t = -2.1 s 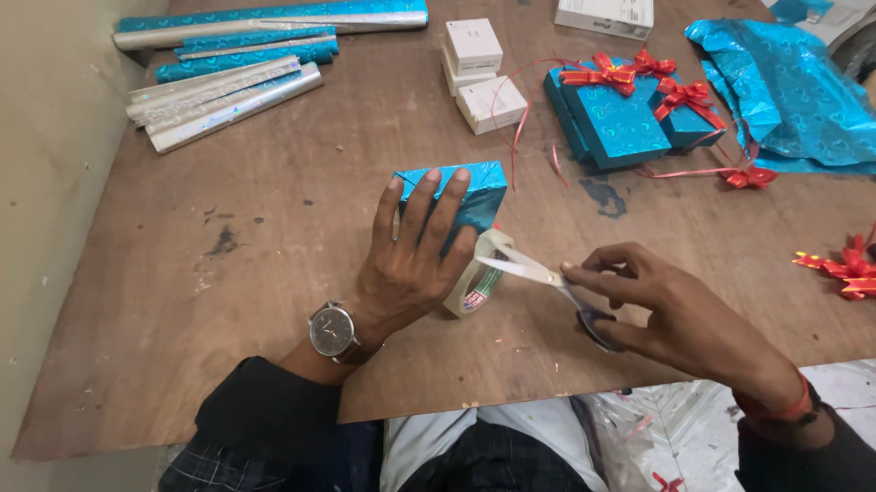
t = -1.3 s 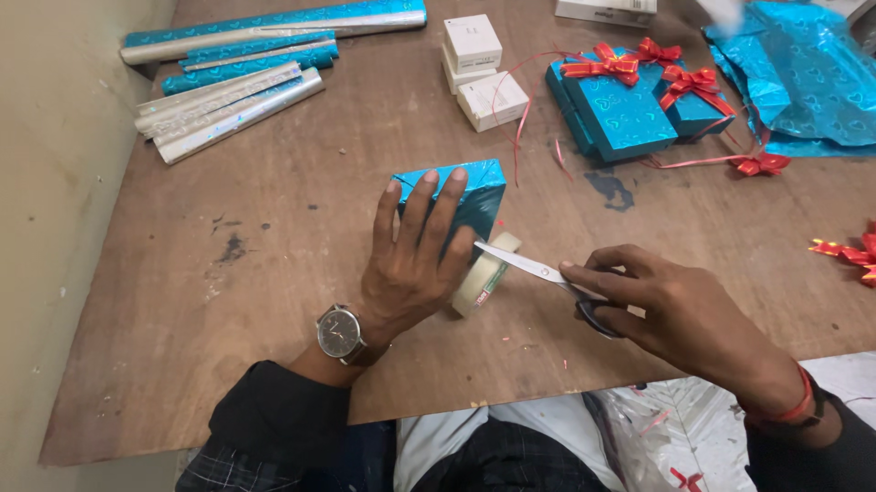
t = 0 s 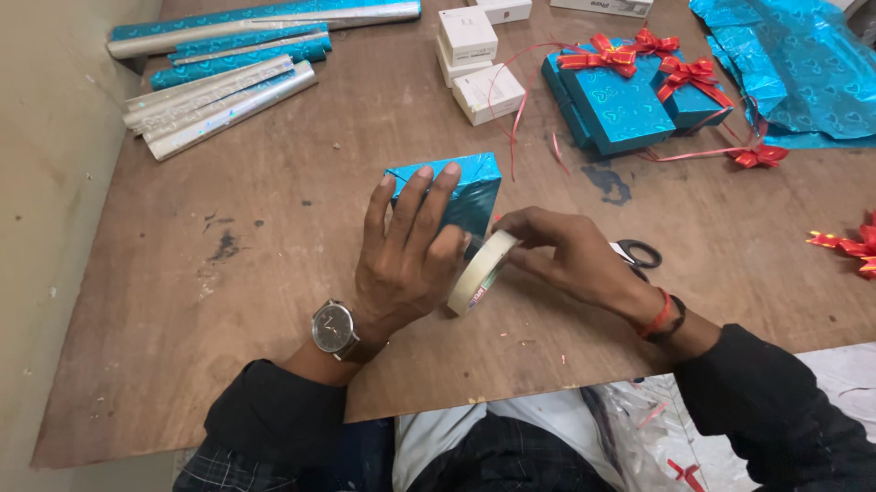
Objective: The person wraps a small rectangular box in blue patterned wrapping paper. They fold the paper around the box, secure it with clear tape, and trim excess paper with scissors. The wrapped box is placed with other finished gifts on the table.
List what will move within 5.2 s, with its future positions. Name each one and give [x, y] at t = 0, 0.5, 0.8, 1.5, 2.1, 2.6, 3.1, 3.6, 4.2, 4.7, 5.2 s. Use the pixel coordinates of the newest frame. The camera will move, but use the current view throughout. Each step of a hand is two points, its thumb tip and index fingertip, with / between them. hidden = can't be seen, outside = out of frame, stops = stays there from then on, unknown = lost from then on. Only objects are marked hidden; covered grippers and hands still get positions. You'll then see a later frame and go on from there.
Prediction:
box in blue patterned wrapping paper: [449, 200] [451, 201] [445, 202] [447, 203] [446, 221] [449, 225] [450, 222] [448, 219] [458, 204] stops
roll of clear tape: [483, 272] [595, 257] [598, 257] [610, 256] stops
left hand: [465, 228]/[448, 230] [465, 228]/[450, 225] [468, 233]/[449, 224] [477, 240]/[455, 215] [442, 206]/[449, 159] [438, 205]/[445, 184] [431, 208]/[451, 190] [438, 217]/[451, 195] [434, 216]/[444, 190] stops
right hand: [512, 260]/[500, 223] [600, 231]/[605, 218] [511, 284]/[510, 232] [532, 216]/[534, 206] [494, 217]/[496, 205] [502, 210]/[488, 182] [496, 197]/[503, 185] [484, 203]/[491, 194] [488, 190]/[484, 192] [479, 193]/[469, 188] [462, 220]/[463, 190]

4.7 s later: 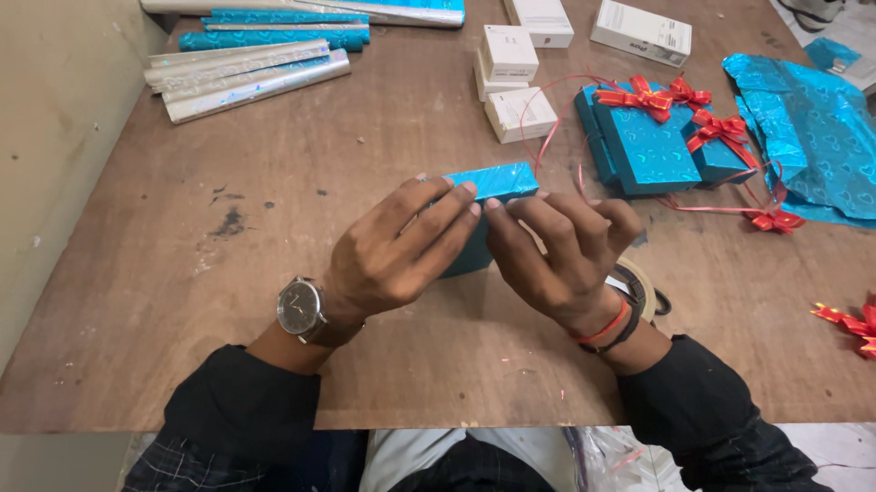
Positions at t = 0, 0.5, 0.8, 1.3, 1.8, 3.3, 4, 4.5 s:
box in blue patterned wrapping paper: [478, 215] [472, 216] [471, 217] [470, 217] [477, 222] [451, 215] [437, 212] [467, 204]
left hand: [452, 228]/[471, 202] [447, 225]/[465, 201] [452, 226]/[463, 205] [461, 230]/[462, 222] [449, 226]/[458, 224] [399, 173]/[352, 110] [346, 139]/[347, 109] [447, 223]/[421, 186]
right hand: [499, 211]/[491, 205] [476, 235]/[484, 206] [490, 241]/[494, 206] [484, 256]/[481, 199] [501, 219]/[546, 157] [613, 159]/[521, 176] [481, 248]/[468, 224] [486, 239]/[483, 194]

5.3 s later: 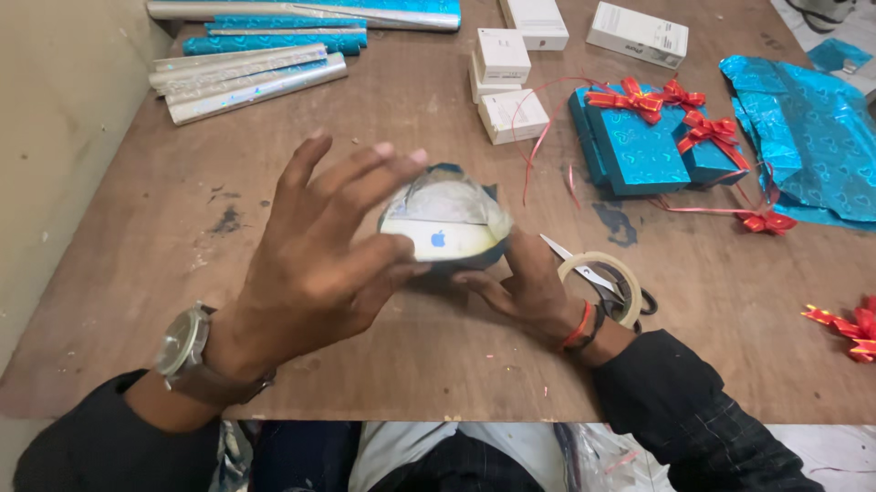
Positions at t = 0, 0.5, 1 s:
left hand: [426, 272]/[396, 255] [406, 246]/[360, 156] [436, 200]/[447, 113]
right hand: [456, 281]/[473, 221] [472, 264]/[503, 204] [470, 273]/[511, 213]

